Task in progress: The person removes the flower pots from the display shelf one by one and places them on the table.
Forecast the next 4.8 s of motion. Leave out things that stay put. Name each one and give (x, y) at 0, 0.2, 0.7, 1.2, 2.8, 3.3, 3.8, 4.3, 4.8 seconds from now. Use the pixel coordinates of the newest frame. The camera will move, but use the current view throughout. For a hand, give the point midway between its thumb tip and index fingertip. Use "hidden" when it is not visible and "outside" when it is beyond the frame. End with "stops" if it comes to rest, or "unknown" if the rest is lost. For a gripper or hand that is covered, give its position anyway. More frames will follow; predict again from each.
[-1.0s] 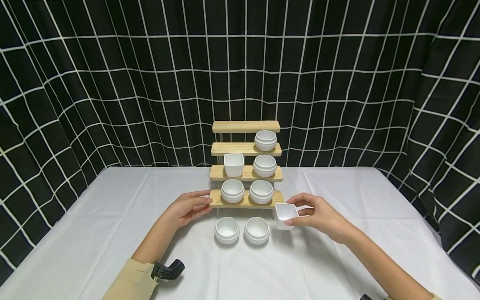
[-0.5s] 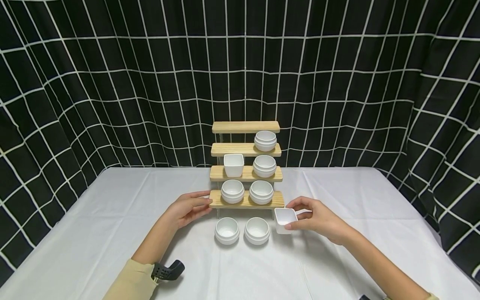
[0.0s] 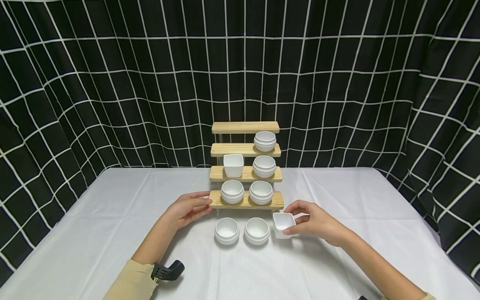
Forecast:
right hand: (290, 216) (290, 217) (290, 221) (291, 222) (296, 209) (299, 203) (300, 199) (299, 194) (298, 188)

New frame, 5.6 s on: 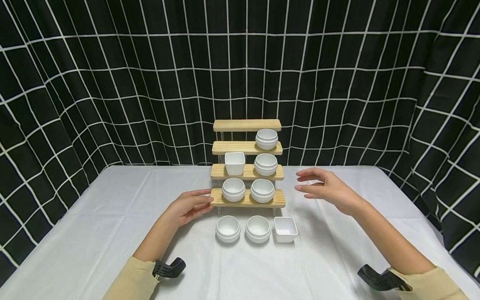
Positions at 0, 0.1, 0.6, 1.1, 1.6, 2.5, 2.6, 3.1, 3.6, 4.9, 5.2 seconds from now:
right hand: (301, 178) (301, 177) (301, 173) (301, 168) (300, 163) (297, 153) (297, 152) (294, 147) (292, 142) (284, 137) (281, 136)

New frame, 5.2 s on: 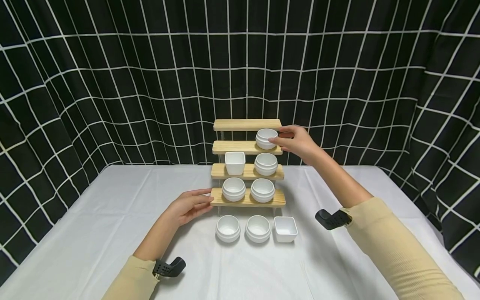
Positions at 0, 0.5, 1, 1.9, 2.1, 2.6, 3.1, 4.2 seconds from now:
round white flower pot: (266, 139) (266, 139) (266, 139) (266, 139) (267, 139) (268, 139) (271, 138) (281, 141)

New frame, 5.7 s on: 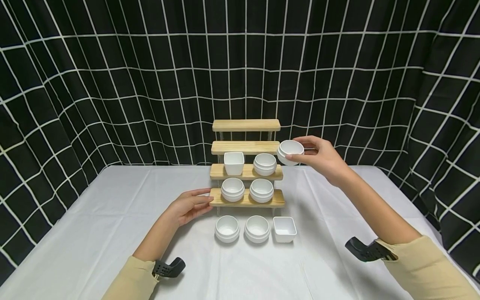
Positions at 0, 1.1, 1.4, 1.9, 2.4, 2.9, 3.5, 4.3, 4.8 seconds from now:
round white flower pot: (290, 152) (297, 164) (299, 166) (304, 172) (307, 178) (310, 184) (312, 191) (313, 200) (317, 205)
right hand: (295, 148) (302, 160) (304, 162) (307, 167) (311, 173) (314, 177) (315, 184) (317, 192) (320, 196)

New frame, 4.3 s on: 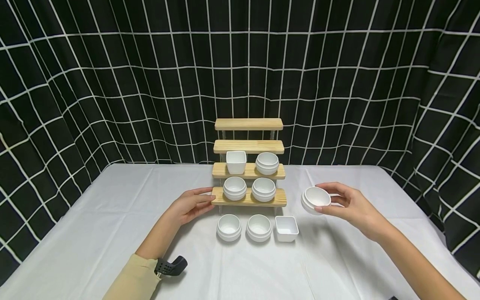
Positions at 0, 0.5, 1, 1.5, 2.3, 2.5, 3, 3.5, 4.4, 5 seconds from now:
round white flower pot: (316, 200) (319, 204) (320, 209) (320, 213) (317, 224) (317, 226) (317, 228) stops
right hand: (319, 192) (322, 196) (324, 201) (323, 205) (320, 214) (320, 216) (320, 219) (320, 220) (322, 216) (322, 210)

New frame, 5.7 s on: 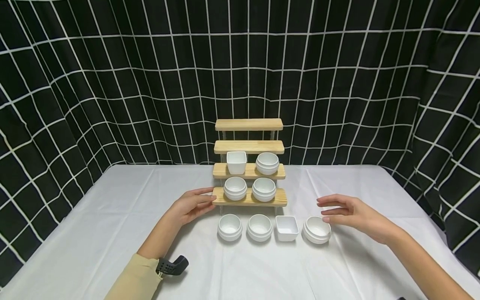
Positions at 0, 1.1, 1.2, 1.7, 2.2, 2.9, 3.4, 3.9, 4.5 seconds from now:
right hand: (324, 203) (317, 193) (316, 192) (312, 185) (309, 180) (301, 173) (294, 168) (287, 163) (279, 159)

